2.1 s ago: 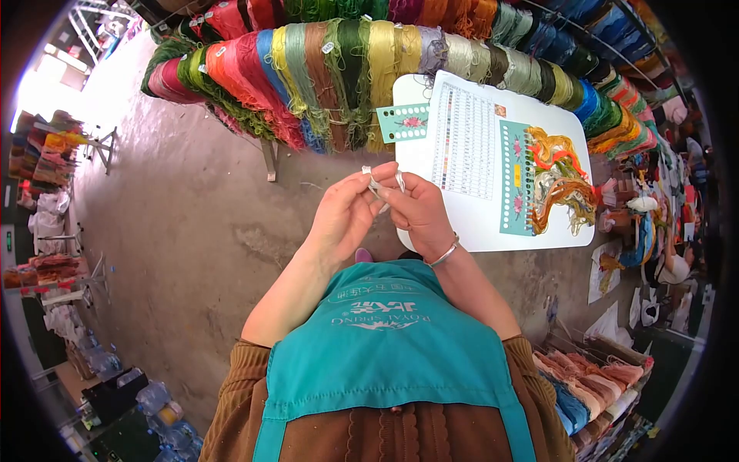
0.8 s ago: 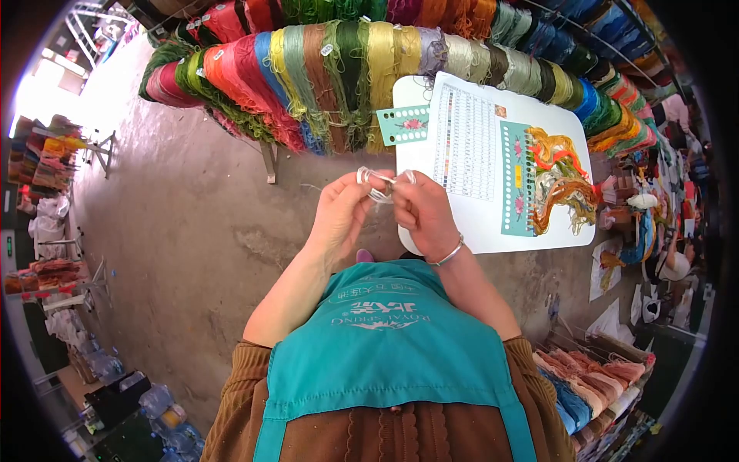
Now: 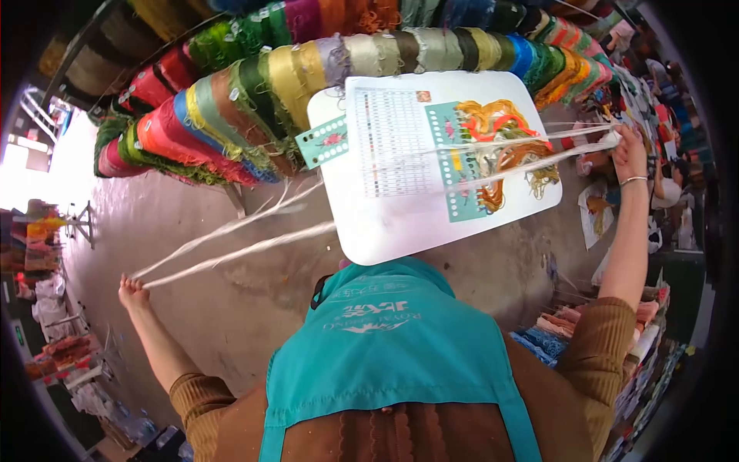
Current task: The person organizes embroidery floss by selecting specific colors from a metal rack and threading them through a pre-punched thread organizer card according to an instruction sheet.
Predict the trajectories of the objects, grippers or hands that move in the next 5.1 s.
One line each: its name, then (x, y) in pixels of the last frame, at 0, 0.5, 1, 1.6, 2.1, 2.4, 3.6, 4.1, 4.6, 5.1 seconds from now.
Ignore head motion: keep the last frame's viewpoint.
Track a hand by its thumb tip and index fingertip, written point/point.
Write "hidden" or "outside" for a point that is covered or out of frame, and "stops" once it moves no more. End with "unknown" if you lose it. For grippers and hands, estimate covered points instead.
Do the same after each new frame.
white embroidery floss skein: (364, 196) (604, 153) (416, 121) (390, 119) (392, 116) (396, 115) (403, 118) (396, 119) (383, 110) (399, 120)
left hand: (122, 276)/(122, 279) (152, 209)/(160, 196) (447, 126)/(443, 113) (426, 101)/(430, 110) (433, 109)/(432, 111) (437, 109)/(438, 111) (434, 107)/(438, 118) (438, 120)/(433, 122) (322, 114)/(325, 130) (436, 119)/(428, 117)
right hand: (622, 125)/(618, 126) (653, 106)/(645, 107) (451, 128)/(445, 130) (444, 100)/(441, 100) (442, 108)/(440, 108) (445, 107)/(445, 107) (434, 110)/(440, 109) (437, 111)/(434, 104) (440, 101)/(442, 113) (444, 99)/(443, 111)

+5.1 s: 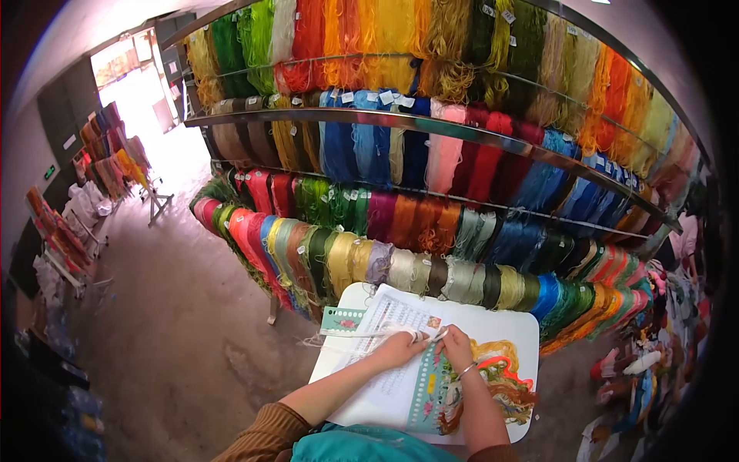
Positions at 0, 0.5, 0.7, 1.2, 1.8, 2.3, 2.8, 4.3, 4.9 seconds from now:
white embroidery floss skein: (398, 333) (397, 337) (396, 335) (272, 319) (200, 271) (231, 237) (230, 171) (167, 111) (159, 91)
teal organizer card with colored threads: (435, 386) (437, 385) (435, 386) (426, 385) (464, 373) stops
left hand: (425, 344)/(423, 339) (391, 334)/(391, 339) (372, 327)/(373, 333) (206, 275)/(205, 280) (181, 270)/(185, 276) (197, 217)/(200, 225) (215, 170)/(213, 184) (151, 22)/(156, 25) (170, 41)/(170, 47)
right hand: (443, 330)/(439, 338) (432, 337)/(434, 339) (433, 336)/(434, 339) (439, 330)/(441, 334) (223, 272)/(224, 275) (286, 214)/(284, 218) (262, 168)/(264, 173) (206, 9)/(210, 15) outside

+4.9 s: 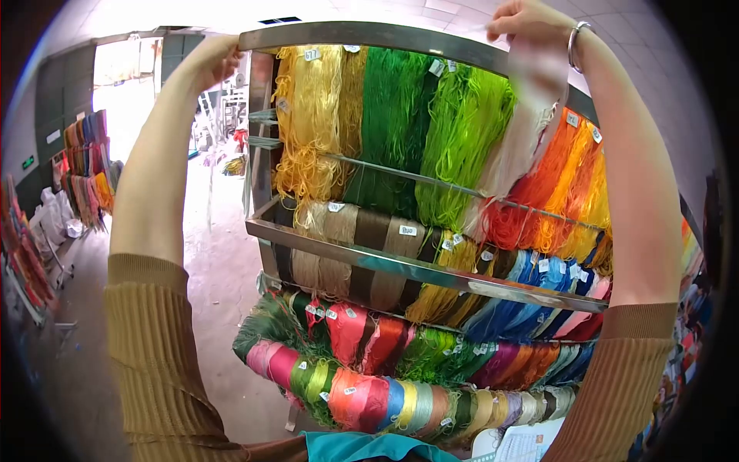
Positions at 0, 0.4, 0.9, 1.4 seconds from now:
white embroidery floss skein: (212, 144) (363, 82) (260, 100) (198, 98)
left hand: (251, 38)/(247, 51) (265, 55)/(276, 56) (195, 106)/(201, 118) (154, 130)/(161, 141)
right hand: (493, 30)/(496, 39) (459, 59)/(461, 68) (469, 35)/(470, 44) (516, 17)/(514, 28)

